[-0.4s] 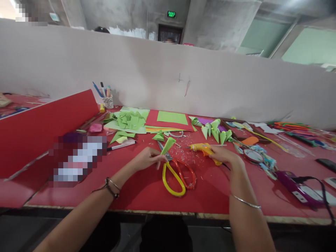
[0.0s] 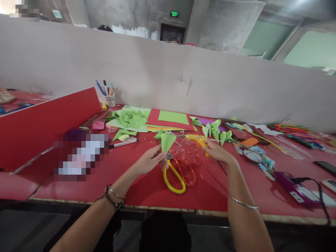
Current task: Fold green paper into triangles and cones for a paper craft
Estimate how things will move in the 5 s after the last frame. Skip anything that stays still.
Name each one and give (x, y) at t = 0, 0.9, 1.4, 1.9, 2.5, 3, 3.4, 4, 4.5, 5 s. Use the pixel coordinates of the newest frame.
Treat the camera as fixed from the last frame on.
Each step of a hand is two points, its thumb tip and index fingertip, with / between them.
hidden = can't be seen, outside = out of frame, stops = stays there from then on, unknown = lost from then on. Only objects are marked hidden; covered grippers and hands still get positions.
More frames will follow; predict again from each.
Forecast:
green paper cone: (167, 142) (151, 144) (145, 142) (143, 151) (148, 151) (150, 148) (152, 149) (153, 145) (149, 143) (150, 141)
yellow hot glue gun: (199, 141) (180, 127) (181, 131) (174, 139) (174, 137) (177, 135) (177, 134) (177, 136) (174, 138) (178, 135)
left hand: (168, 152)/(168, 157) (152, 151)/(144, 154) (145, 148)/(140, 151) (151, 155)/(145, 158) (146, 152)/(146, 154) (150, 151)/(146, 152) (152, 154)/(150, 153) (151, 151)/(149, 152) (151, 151)/(148, 147) (148, 147)/(149, 144)
right hand: (202, 146)/(202, 146) (175, 138)/(183, 132) (175, 142)/(185, 130) (171, 149)/(179, 134) (172, 147)/(181, 137) (174, 145)/(184, 136) (176, 143)/(185, 136) (176, 143)/(184, 134) (172, 145)/(181, 135) (174, 143)/(185, 131)

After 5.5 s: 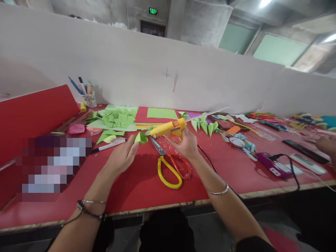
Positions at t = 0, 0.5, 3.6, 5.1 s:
green paper cone: (141, 139) (143, 137) (221, 200) (140, 144)
yellow hot glue gun: (170, 128) (172, 127) (179, 123) (171, 130)
left hand: (136, 143)/(138, 144) (141, 144)/(140, 138) (224, 229)/outside (141, 149)/(142, 145)

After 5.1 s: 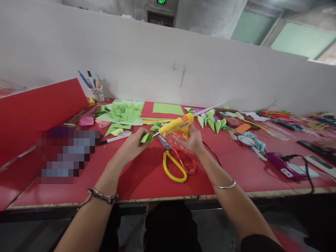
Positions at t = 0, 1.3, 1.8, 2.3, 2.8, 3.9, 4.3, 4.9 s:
left hand: (147, 143)/(148, 139) (149, 143)/(149, 138) (151, 141)/(149, 132) (153, 142)/(147, 138) (152, 142)/(148, 138) (148, 138)/(144, 137) (148, 137)/(144, 136) (146, 137)/(144, 139)
right hand: (173, 136)/(180, 124) (177, 132)/(181, 123) (180, 131)/(182, 124) (180, 131)/(182, 125) (174, 134)/(181, 122) (180, 130)/(181, 123) (180, 130)/(181, 125) (174, 132)/(181, 125)

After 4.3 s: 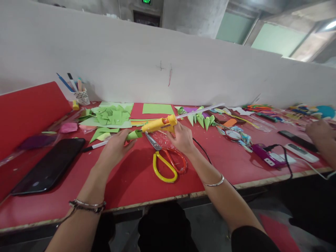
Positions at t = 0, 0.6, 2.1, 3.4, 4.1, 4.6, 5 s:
left hand: (135, 140)/(132, 139) (133, 140)/(132, 142) (139, 145)/(137, 145) (135, 143)/(131, 145) (134, 141)/(130, 142) (134, 140)/(133, 142) (138, 143)/(134, 144)
right hand: (168, 131)/(169, 125) (162, 133)/(169, 125) (162, 133)/(170, 123) (168, 131)/(167, 124) (170, 130)/(168, 124) (164, 131)/(169, 123) (161, 134)/(168, 124)

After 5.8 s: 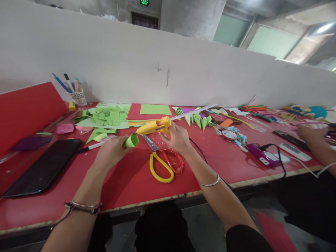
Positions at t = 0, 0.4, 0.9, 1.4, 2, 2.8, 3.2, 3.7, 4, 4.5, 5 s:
green paper cone: (132, 141) (133, 140) (131, 137) (130, 135) (132, 137) (133, 138) (134, 138) (134, 136) (134, 135) stops
left hand: (131, 147)/(128, 148) (132, 146)/(127, 148) (129, 142)/(126, 144) (126, 141)/(124, 141) (129, 141)/(126, 143) (131, 142)/(127, 143) (134, 142)/(127, 146) (134, 141)/(127, 145) (133, 140)/(126, 145) (132, 139)/(126, 144) (129, 139)/(126, 142)

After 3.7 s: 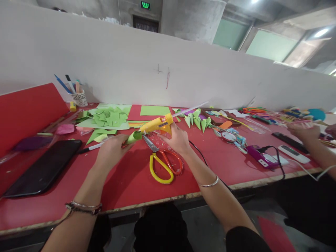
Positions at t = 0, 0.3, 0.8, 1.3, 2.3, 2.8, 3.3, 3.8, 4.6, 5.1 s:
green paper cone: (134, 137) (134, 136) (134, 135) (132, 136) (132, 138) (132, 136) (131, 137) (130, 136) (127, 136) (125, 136)
yellow hot glue gun: (159, 124) (159, 124) (159, 124) (158, 126) (159, 125) (170, 118) (187, 122) (187, 126) stops
right hand: (158, 135)/(166, 124) (159, 134)/(167, 125) (159, 134)/(166, 125) (162, 134)/(166, 126) (162, 136)/(164, 128) (169, 129)/(175, 122) (190, 130)/(195, 125) (187, 133)/(193, 128) (187, 138)/(192, 134) (175, 136)/(178, 137)

